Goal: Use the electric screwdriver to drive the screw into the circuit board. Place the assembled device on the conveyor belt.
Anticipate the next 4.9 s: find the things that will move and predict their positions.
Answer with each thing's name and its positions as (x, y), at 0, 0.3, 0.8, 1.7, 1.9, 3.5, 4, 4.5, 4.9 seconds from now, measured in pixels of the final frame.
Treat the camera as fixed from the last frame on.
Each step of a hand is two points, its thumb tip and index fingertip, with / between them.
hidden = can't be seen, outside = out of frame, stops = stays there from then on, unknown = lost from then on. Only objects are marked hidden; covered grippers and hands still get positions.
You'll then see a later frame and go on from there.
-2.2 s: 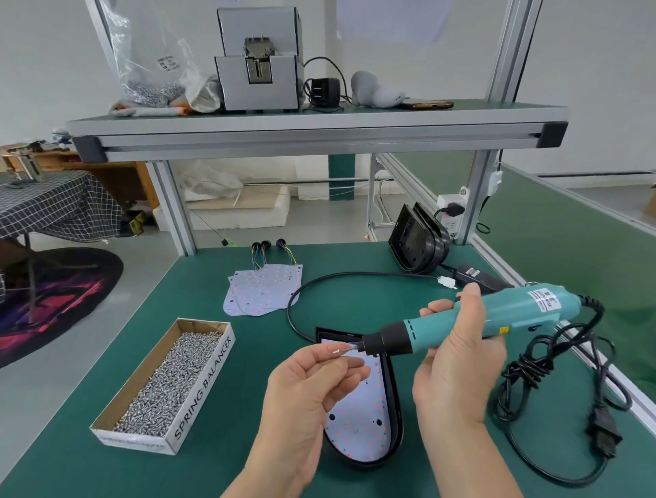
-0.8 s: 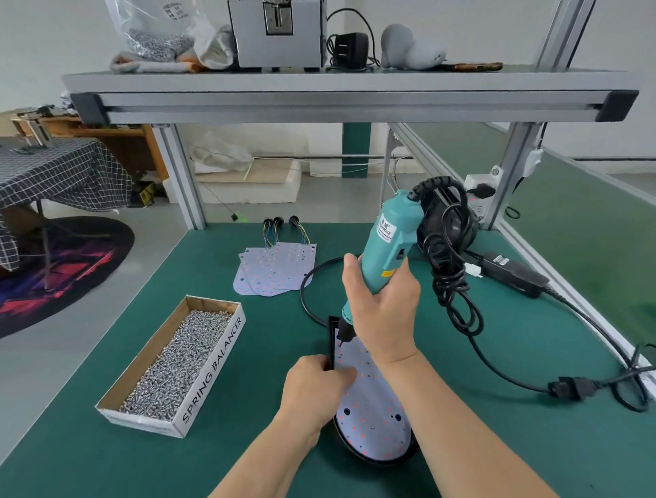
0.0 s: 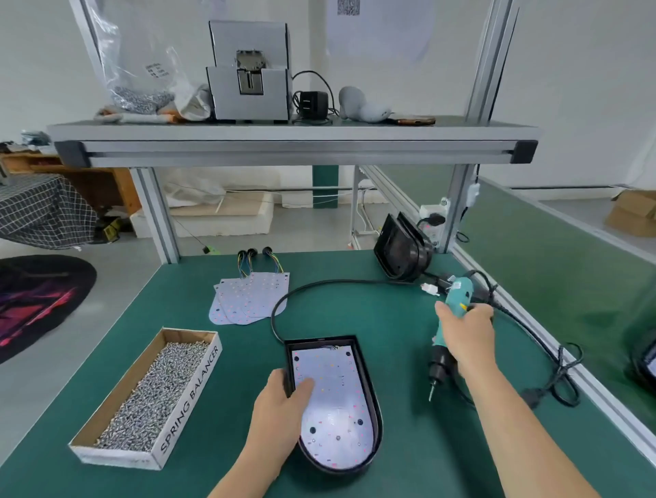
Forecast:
teal electric screwdriver: (450, 323) (437, 342) stops
assembled black casing with circuit board: (333, 404) (319, 386) (320, 374) (323, 369) (342, 355) hidden hidden (602, 306) (602, 306)
left hand: (308, 381)/(306, 385) (290, 374)/(291, 388) (288, 364)/(290, 380) (291, 355)/(284, 388) (286, 353)/(298, 379) unknown
right hand: (439, 302)/(462, 309) (430, 325)/(460, 321) (380, 297)/(372, 269) (345, 374)/(350, 365) (367, 364)/(373, 358) unknown

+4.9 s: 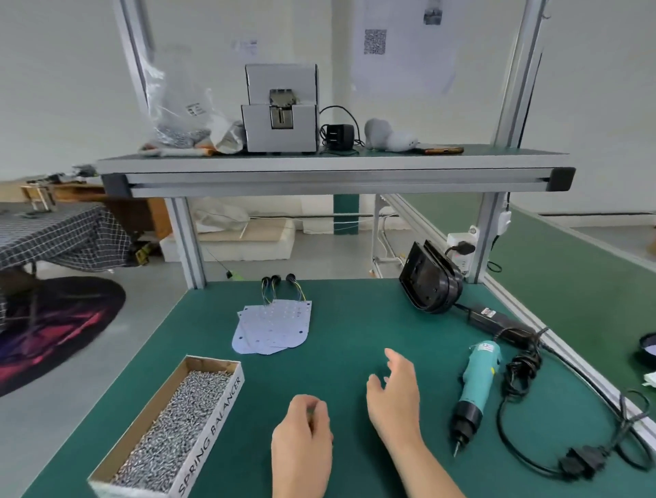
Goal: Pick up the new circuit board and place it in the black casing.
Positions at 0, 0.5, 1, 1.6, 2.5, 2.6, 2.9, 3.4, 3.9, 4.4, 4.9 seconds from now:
white LED circuit board with cable: (280, 323) (285, 320) (286, 325) (328, 369) (314, 400) (321, 398) (342, 399) (319, 377) (313, 375) (230, 368) (157, 337)
black plastic casing: (423, 278) (423, 278) (423, 278) (423, 278) (423, 278) (423, 278) (423, 278) (426, 278) (421, 293) (410, 351) (368, 411)
left hand: (318, 404)/(324, 410) (310, 319)/(272, 310) (307, 323)/(270, 315) (319, 364)/(326, 351) (302, 385)/(331, 377) (311, 386)/(332, 374) (321, 390)/(339, 387) (306, 385)/(324, 372) (299, 379)/(320, 367) (226, 375)/(239, 371) (147, 351)/(155, 352)
right hand: (376, 375)/(387, 349) (367, 377)/(372, 353) (365, 375)/(369, 351) (374, 368)/(389, 341) (339, 359)/(343, 393) (328, 362)/(347, 398) (345, 382)/(359, 382) (435, 276)/(459, 261) (457, 298)/(465, 299) (456, 359)/(454, 380) (405, 441)/(412, 462)

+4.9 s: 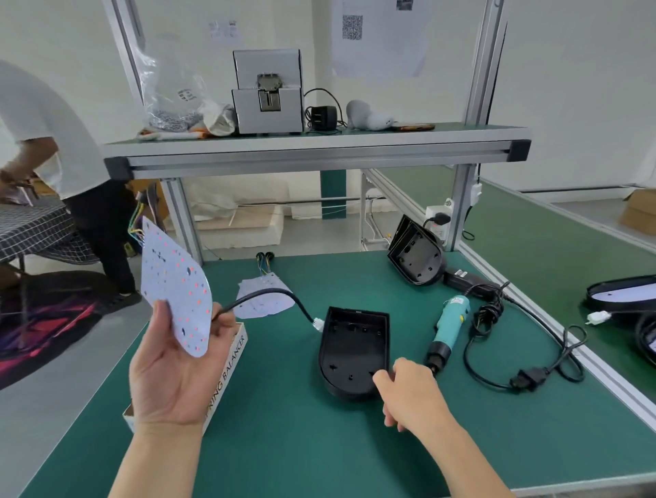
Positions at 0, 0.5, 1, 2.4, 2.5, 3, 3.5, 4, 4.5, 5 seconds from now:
white LED circuit board with cable: (176, 287) (211, 296) (303, 337) (297, 330) (299, 325) (300, 316) (300, 330) (332, 367) (329, 346) (339, 365)
black plastic casing: (355, 351) (358, 361) (358, 361) (347, 319) (350, 312) (355, 300) (369, 292) (388, 338) (324, 284) (347, 297)
left hand: (169, 299)/(177, 298) (220, 302)/(234, 312) (287, 342)/(308, 326) (278, 324)/(296, 310) (278, 321)/(297, 310) (273, 307)/(294, 291) (278, 318)/(301, 300) (316, 351)/(327, 342) (315, 334)/(310, 332) (324, 349)/(318, 363)
right hand: (385, 370)/(391, 386) (363, 338)/(364, 283) (389, 274)/(381, 285) (400, 268)/(385, 229) (383, 300)/(364, 266) (331, 295)/(317, 274) (380, 302)/(359, 300) (352, 251)/(341, 242) (356, 274)/(353, 264) (361, 283)/(359, 254)

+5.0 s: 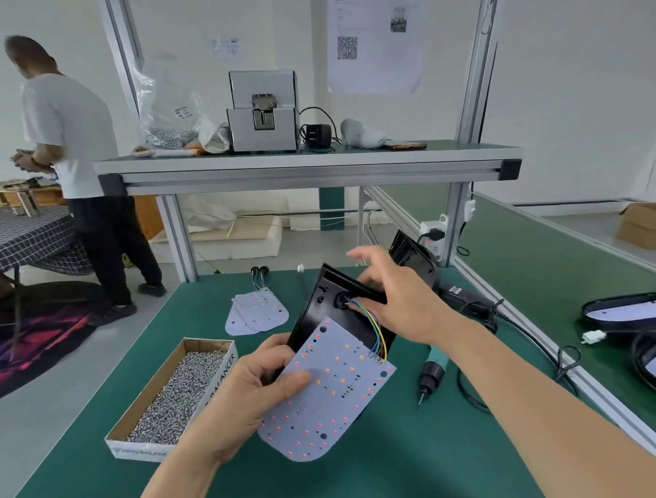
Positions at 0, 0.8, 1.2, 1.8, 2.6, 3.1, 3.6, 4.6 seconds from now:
white LED circuit board with cable: (327, 389) (338, 424) (329, 431) (344, 459) (307, 416) (315, 423) (317, 433) (331, 455)
black plastic casing: (336, 318) (352, 390) (343, 389) (351, 405) (347, 429) (336, 435) (329, 440) (330, 458)
left hand: (311, 374)/(305, 387) (341, 405)/(333, 415) (339, 409)/(321, 416) (357, 442)/(331, 439) (293, 399)/(296, 388) (303, 363)/(293, 399) (287, 360)/(306, 398) (307, 407)/(316, 372)
right hand: (351, 303)/(350, 273) (358, 362)/(361, 355) (357, 368)/(362, 357) (363, 372)/(369, 366) (360, 394)/(349, 398) (418, 350)/(402, 350) (364, 391)/(373, 391) (350, 429)/(327, 396)

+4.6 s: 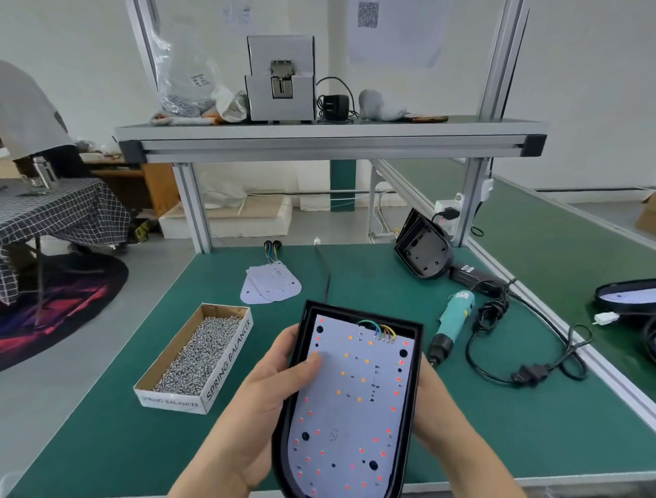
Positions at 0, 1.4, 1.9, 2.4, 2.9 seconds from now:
black plastic casing: (347, 406) (334, 402) (313, 389) (308, 383) (309, 391)
left hand: (326, 360)/(333, 332) (323, 361)/(307, 335) (281, 358)/(280, 337) (261, 326)/(299, 285) (318, 327)/(318, 339)
right hand: (365, 385)/(345, 351) (360, 359)/(344, 371) (372, 344)/(359, 356) (330, 320)/(354, 342) (309, 311)/(332, 325)

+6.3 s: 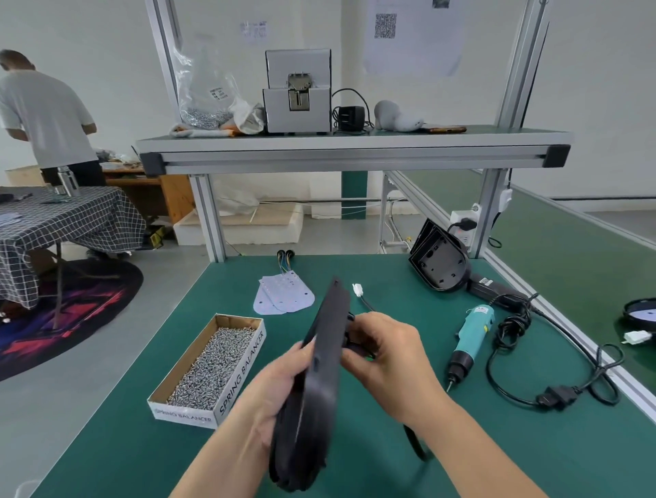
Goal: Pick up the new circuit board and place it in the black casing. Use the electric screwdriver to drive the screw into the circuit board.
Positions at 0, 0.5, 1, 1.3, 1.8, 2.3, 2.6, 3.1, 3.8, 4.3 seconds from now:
black plastic casing: (311, 388) (340, 376) (337, 361) (338, 376) (329, 381) (344, 378) stops
left hand: (324, 350)/(330, 365) (339, 341)/(327, 318) (331, 351)/(324, 343) (330, 357)/(325, 343) (316, 335)/(313, 325) (336, 339)/(328, 346) (328, 318)/(317, 332) (224, 365)/(227, 355) (217, 350)/(220, 355) (222, 347)/(225, 349)
right hand: (337, 351)/(341, 337) (376, 296)/(334, 319) (344, 368)/(328, 321) (344, 368)/(331, 328) (357, 362)/(368, 340) (369, 363)/(384, 385) stops

